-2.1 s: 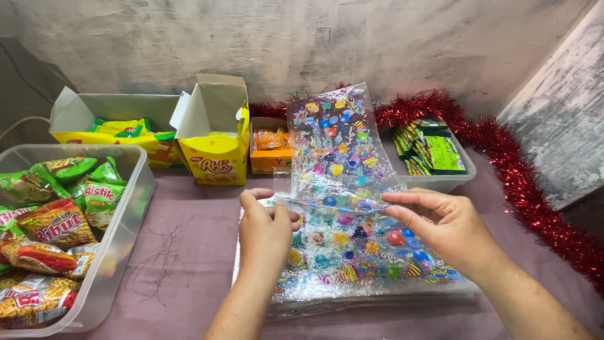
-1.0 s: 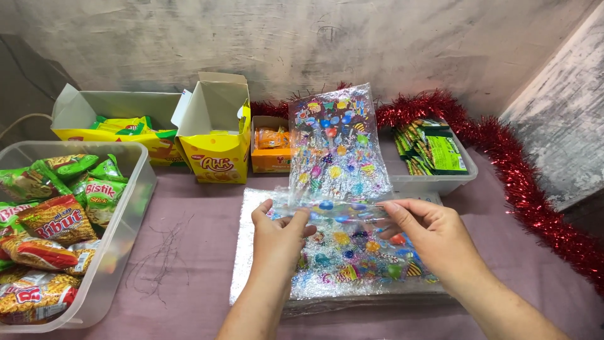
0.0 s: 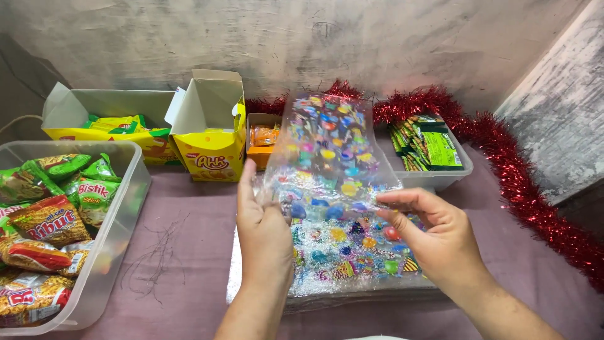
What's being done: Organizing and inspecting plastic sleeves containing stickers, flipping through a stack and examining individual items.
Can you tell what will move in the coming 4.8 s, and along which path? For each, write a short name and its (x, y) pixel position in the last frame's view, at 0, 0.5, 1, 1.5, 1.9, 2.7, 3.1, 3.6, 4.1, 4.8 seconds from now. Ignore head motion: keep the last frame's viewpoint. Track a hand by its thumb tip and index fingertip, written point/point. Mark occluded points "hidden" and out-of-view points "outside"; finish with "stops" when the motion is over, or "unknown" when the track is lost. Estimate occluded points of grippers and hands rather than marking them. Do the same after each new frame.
clear plastic bag with colorful party print: (327, 159) (335, 148) (332, 148) (339, 147) (342, 144) (345, 137) (347, 134) (348, 144) (371, 155) (379, 164)
left hand: (273, 198)/(252, 162) (278, 202)/(269, 201) (279, 204)/(281, 203) (289, 210)/(277, 199) (293, 205)/(285, 206) (294, 202)/(293, 200) (296, 206)/(292, 196) (305, 221)/(295, 208) (325, 219)/(318, 212) (330, 221)/(325, 214)
right hand: (382, 214)/(379, 202) (389, 214)/(379, 205) (376, 214)/(374, 205) (384, 214)/(377, 203) (386, 216)/(379, 205) (381, 211)/(375, 202) (384, 209)/(381, 198) (398, 220)/(387, 206) (411, 231)/(429, 200) (430, 233)/(418, 231)

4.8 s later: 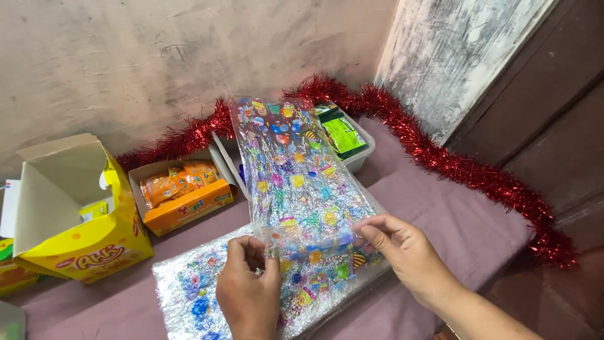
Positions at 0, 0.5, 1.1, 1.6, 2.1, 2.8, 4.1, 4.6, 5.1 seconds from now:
clear plastic bag with colorful party print: (294, 179) (299, 174) (297, 177) (294, 177) (291, 184) (296, 180) (280, 176) (281, 178) (285, 177)
left hand: (270, 257)/(262, 253) (256, 240)/(233, 235) (258, 242)/(257, 232) (259, 242)/(254, 246) (257, 247)/(259, 246) (254, 252)/(256, 260) (247, 265)/(245, 270) (252, 269)/(250, 273) (252, 267)/(252, 272)
right hand: (365, 228)/(354, 229) (365, 222)/(360, 232) (363, 221)/(359, 234) (366, 220)/(362, 233) (361, 225)/(358, 237) (354, 236)/(351, 252) (335, 246)/(329, 256) (335, 248)/(336, 259) (335, 247)/(336, 258)

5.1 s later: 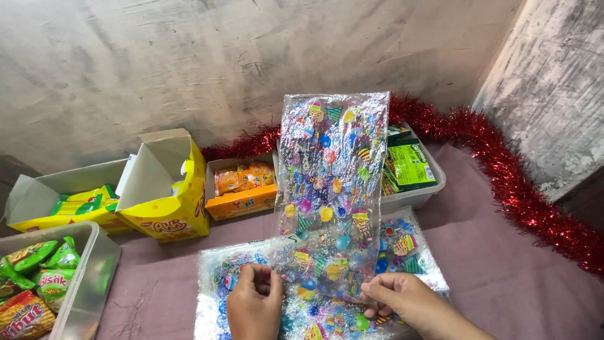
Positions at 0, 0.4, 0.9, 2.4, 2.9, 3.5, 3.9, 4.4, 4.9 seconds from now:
clear plastic bag with colorful party print: (329, 196) (339, 197) (324, 190) (324, 166) (320, 167) (278, 212) (254, 232) (252, 232) (235, 232)
left hand: (276, 275)/(274, 279) (279, 268)/(273, 260) (282, 262)/(278, 251) (277, 228)/(276, 232) (280, 226)/(275, 222) (244, 256)/(237, 264) (230, 276)/(226, 280) (226, 277)/(217, 279) (207, 279)/(193, 280)
right hand: (364, 284)/(362, 297) (364, 282)/(363, 298) (376, 264)/(369, 277) (376, 245)/(367, 252) (369, 244)/(364, 255) (353, 263)/(346, 267) (341, 261)/(337, 268) (303, 284)/(311, 275) (309, 265)/(314, 281)

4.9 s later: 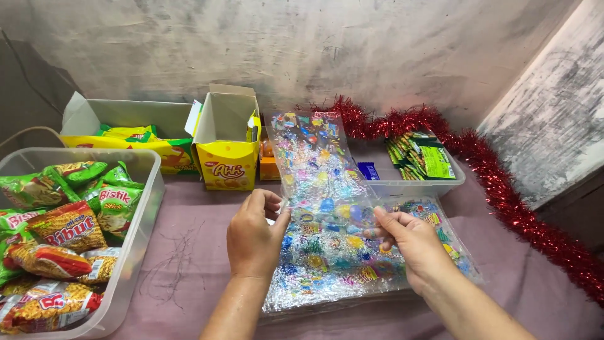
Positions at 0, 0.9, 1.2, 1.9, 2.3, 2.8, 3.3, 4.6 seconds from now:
clear plastic bag with colorful party print: (319, 174) (331, 184) (333, 181) (337, 188) (333, 179) (342, 188) (348, 189) (346, 191)
left hand: (287, 210)/(278, 207) (303, 226)/(292, 227) (303, 230)/(295, 216) (285, 229)/(281, 221) (279, 228)/(276, 218) (296, 228)/(286, 217) (300, 229)/(302, 224) (309, 247)/(296, 242)
right hand: (376, 211)/(378, 225) (389, 214)/(396, 222) (394, 214)/(405, 222) (392, 223)/(391, 227) (391, 225)/(388, 221) (405, 202)/(397, 205) (397, 205)/(393, 212) (405, 216)/(400, 217)

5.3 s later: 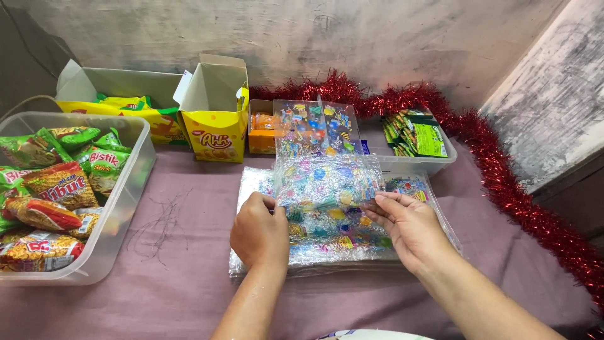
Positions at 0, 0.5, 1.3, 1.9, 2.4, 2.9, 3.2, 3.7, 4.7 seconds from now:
clear plastic bag with colorful party print: (323, 162) (323, 160) (325, 157) (327, 160) (329, 157) (332, 155) (331, 159) (331, 156) (329, 151)
left hand: (276, 209)/(276, 211) (279, 204)/(277, 201) (285, 207)/(279, 203) (282, 209)/(280, 206) (283, 206)/(281, 210) (282, 201)/(280, 209) (280, 196)/(275, 202) (282, 201)/(278, 206) (280, 192)/(276, 197)
right hand: (378, 198)/(375, 193) (376, 186)/(373, 188) (376, 186)/(372, 193) (380, 191)/(379, 200) (383, 188)/(381, 197) (385, 191)/(386, 197) (387, 189)/(389, 195) (387, 187)/(386, 195) (373, 191)/(374, 191)

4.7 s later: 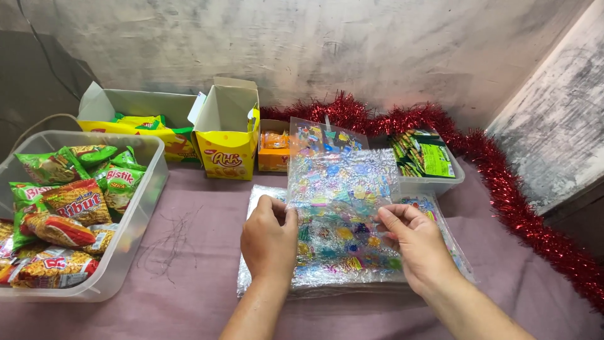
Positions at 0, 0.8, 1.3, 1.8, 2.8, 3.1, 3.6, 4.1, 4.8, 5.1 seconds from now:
clear plastic bag with colorful party print: (338, 172) (334, 168) (332, 170) (323, 175) (331, 179) (331, 180) (328, 175) (332, 176) (362, 167) (360, 173)
left hand: (290, 211)/(286, 217) (283, 207)/(282, 212) (280, 208)/(281, 209) (274, 208)/(263, 198) (284, 222)/(277, 212) (282, 223)/(275, 213) (282, 216)/(284, 218) (281, 211)/(272, 206) (310, 192)/(305, 179) (309, 200)/(301, 195)
right hand: (382, 211)/(383, 211) (388, 205)/(384, 208) (377, 212)/(378, 208) (374, 220)/(371, 216) (389, 230)/(374, 222) (389, 233)/(374, 224) (383, 221)/(373, 211) (378, 215)/(375, 211) (409, 203)/(406, 201) (407, 206)/(400, 205)

